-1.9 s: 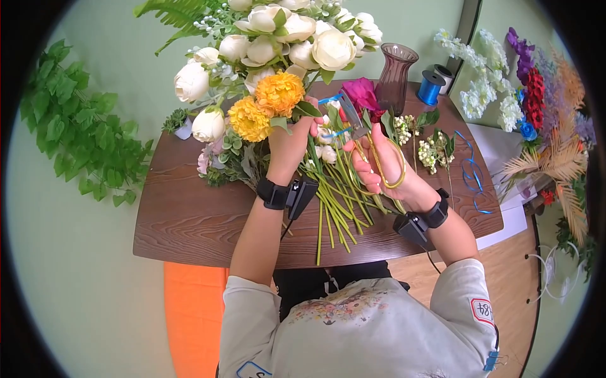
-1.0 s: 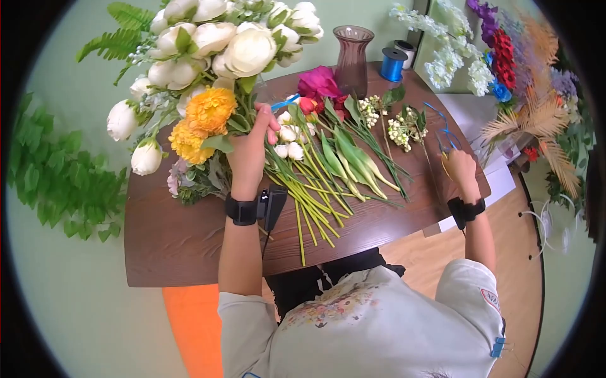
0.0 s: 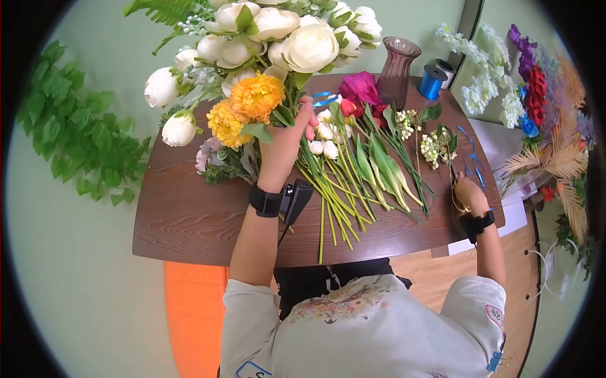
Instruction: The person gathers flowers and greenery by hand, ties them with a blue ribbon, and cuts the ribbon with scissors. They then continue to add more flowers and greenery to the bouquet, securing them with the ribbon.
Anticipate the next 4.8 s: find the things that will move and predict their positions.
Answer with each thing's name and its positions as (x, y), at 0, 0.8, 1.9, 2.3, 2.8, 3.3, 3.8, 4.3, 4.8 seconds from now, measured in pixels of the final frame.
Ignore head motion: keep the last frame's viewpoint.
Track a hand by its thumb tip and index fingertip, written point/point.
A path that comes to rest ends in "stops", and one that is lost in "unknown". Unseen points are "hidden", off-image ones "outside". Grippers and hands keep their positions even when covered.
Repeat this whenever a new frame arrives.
white and yellow bouquet with ferns: (260, 61) (283, 76) (284, 51) (291, 50) (252, 30) outside (198, 19) (203, 31) (204, 40)
left hand: (310, 106)/(311, 104) (313, 113)/(321, 116) (310, 114)/(307, 132) (304, 122)/(301, 106) (257, 101)/(258, 84) (199, 32)/(195, 23) (213, 52)/(211, 45) (219, 67)/(213, 58) (212, 76)/(210, 65)
right hand: (460, 183)/(461, 176) (362, 147)/(359, 142) (453, 119)/(463, 119) (302, 136)/(290, 116) (259, 103)/(249, 87) (188, 33)/(181, 23) (197, 58)/(195, 45) (201, 67)/(206, 52) (209, 76)/(206, 65)

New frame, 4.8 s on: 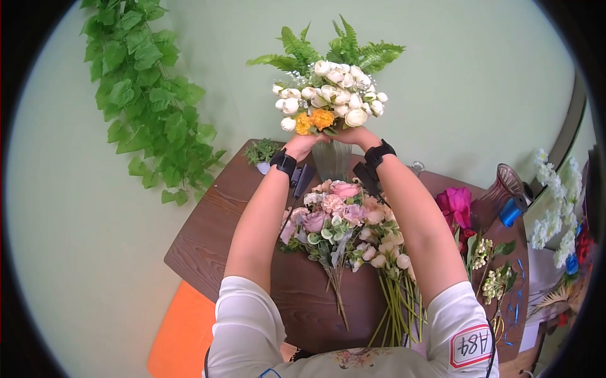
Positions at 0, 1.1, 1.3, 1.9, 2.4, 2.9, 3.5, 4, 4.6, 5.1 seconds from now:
white and yellow bouquet with ferns: (329, 90) (332, 89) (333, 88) (333, 89) (333, 91) (334, 92) (319, 91) (318, 92) (319, 93) (332, 109)
left hand: (328, 139)/(329, 124) (325, 126)/(327, 121) (323, 126)/(326, 123) (328, 124)/(329, 122) (325, 134)/(325, 131) (325, 138)/(324, 134) (327, 138)/(327, 139) (329, 141)/(330, 129) (329, 136)/(324, 119) (287, 140)/(286, 130)
right hand: (321, 133)/(320, 117) (323, 137)/(320, 126) (324, 138)/(320, 127) (333, 136)/(335, 137) (331, 137)/(333, 136) (332, 135)/(332, 135) (336, 124)/(331, 122) (330, 130)/(327, 126) (332, 130)/(333, 124) (366, 136)/(361, 131)

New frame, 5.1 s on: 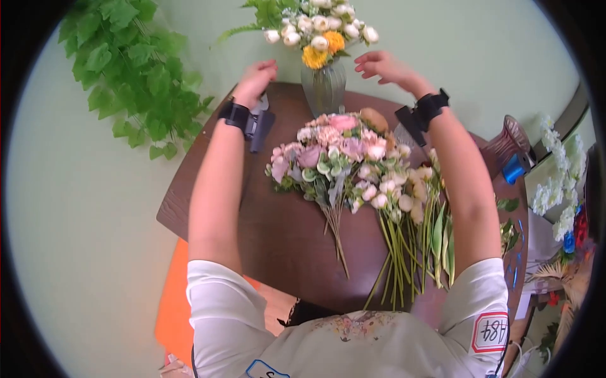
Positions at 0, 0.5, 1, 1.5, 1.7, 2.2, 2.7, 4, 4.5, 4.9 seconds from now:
lilac and pink flower bunch: (317, 165) (317, 165) (317, 160) (315, 160) (303, 134) (400, 116) (439, 107) (396, 76) (309, 50) (277, 65)
pink and white rose bunch: (333, 130) (333, 130) (333, 130) (333, 130) (333, 130) (333, 130) (333, 130) (333, 130) (340, 155) (340, 136)
left hand: (276, 73)/(275, 64) (318, 173)/(316, 174) (342, 214)/(325, 222) (341, 217)/(330, 224) (326, 199)/(318, 212) (404, 184)/(390, 189) (411, 185)/(412, 161) (415, 172)/(422, 163) (376, 148)/(382, 127) (349, 167)/(354, 147)
right hand: (364, 68)/(358, 63) (449, 148)/(448, 147) (494, 188)/(493, 186) (407, 194)/(412, 174) (412, 193)/(414, 169) (406, 195)/(395, 180) (415, 174)/(409, 170) (431, 170)/(423, 154) (332, 202)/(347, 207) (340, 183)/(346, 192)

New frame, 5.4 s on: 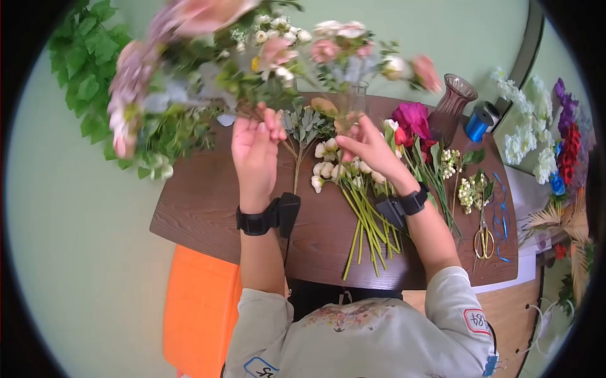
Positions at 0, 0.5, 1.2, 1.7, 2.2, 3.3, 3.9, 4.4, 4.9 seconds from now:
lilac and pink flower bunch: (189, 80) (265, 60) (283, 75) (292, 84) (280, 74) (261, 61) (366, 124) (343, 128) (304, 147)
pink and white rose bunch: (350, 64) (394, 102) (355, 103) (366, 99) (354, 99) (473, 77) (398, 39) (382, 48) (368, 65)
left hand: (268, 125)/(262, 105) (314, 129)/(309, 102) (351, 154)/(352, 133) (371, 161)/(367, 138) (371, 155)/(365, 138) (306, 109)/(318, 117) (378, 167)/(379, 165) (369, 156)/(363, 155) (370, 168)/(362, 165)
right hand: (340, 136)/(341, 127) (365, 151)/(362, 135) (351, 171)/(349, 158) (382, 162)/(370, 154) (401, 152)/(382, 151) (395, 121)/(383, 126) (394, 148)/(392, 140) (392, 145)/(391, 145) (388, 153)/(392, 142)

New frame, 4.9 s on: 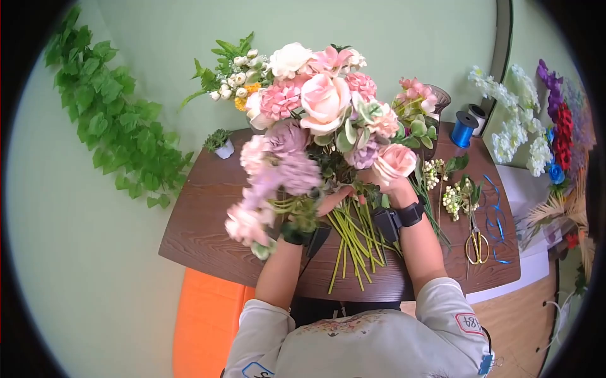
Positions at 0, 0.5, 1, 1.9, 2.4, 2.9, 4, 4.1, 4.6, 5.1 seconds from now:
lilac and pink flower bunch: (284, 175) (278, 155) (284, 173) (313, 159) (320, 159) (321, 156) (347, 122) (352, 126) (359, 113) (377, 104)
pink and white rose bunch: (327, 94) (340, 103) (340, 112) (386, 112) (384, 119) (375, 107) (407, 102) (412, 106) (415, 89) (426, 82)
peach flower bunch with gray leaves: (290, 150) (290, 150) (290, 150) (290, 150) (290, 150) (290, 150) (290, 150) (289, 157) (279, 160) (248, 126)
left hand: (345, 187)/(339, 186) (348, 193)/(344, 200) (353, 194)/(354, 176) (334, 187)/(336, 180) (341, 185)/(340, 169) (355, 189)/(353, 174) (293, 195)/(284, 190) (288, 206)/(278, 202) (285, 201)/(277, 204) (289, 194)/(278, 197)
right hand: (358, 172)/(360, 161) (355, 183)/(350, 172) (349, 184)/(344, 166) (356, 181)/(357, 160) (367, 171)/(361, 159) (354, 167)/(352, 154) (365, 162)/(366, 152) (369, 166)/(368, 156) (372, 167)/(370, 157) (361, 159)/(361, 156)

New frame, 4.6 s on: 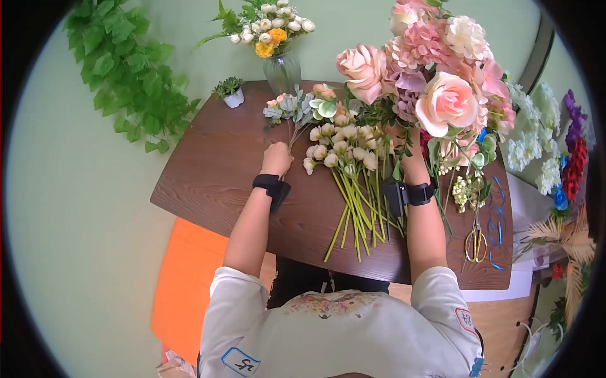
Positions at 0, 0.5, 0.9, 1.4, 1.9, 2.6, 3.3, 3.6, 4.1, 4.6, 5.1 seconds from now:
lilac and pink flower bunch: (388, 80) (411, 74) (395, 120) (375, 107) (345, 111) (365, 106) (357, 118) (369, 126) (369, 106) (357, 129) (310, 106)
pink and white rose bunch: (450, 71) (465, 66) (457, 83) (442, 81) (413, 84) (430, 79) (420, 94) (427, 100) (419, 72) (409, 90) (373, 61)
peach flower bunch with gray leaves: (298, 109) (284, 58) (312, 40) (296, 71) (284, 79) (298, 86) (306, 91) (318, 96) (301, 90) (302, 114) (259, 96)
left hand: (292, 157)/(283, 159) (301, 148)/(289, 149) (338, 130)/(331, 129) (345, 142)/(340, 136) (341, 146)/(340, 135) (344, 148)/(347, 135) (366, 154)/(365, 125) (360, 156)/(359, 129) (329, 137)/(328, 114) (345, 150)/(344, 131) (323, 137)/(324, 122)
right hand: (392, 137)/(391, 126) (384, 125)/(384, 122) (370, 131)/(367, 117) (370, 135)/(371, 122) (370, 141)/(371, 126) (376, 139)/(375, 125) (387, 142)/(384, 133) (381, 150)/(378, 138) (353, 142)/(346, 121) (369, 138)/(367, 126) (350, 140)/(345, 137)

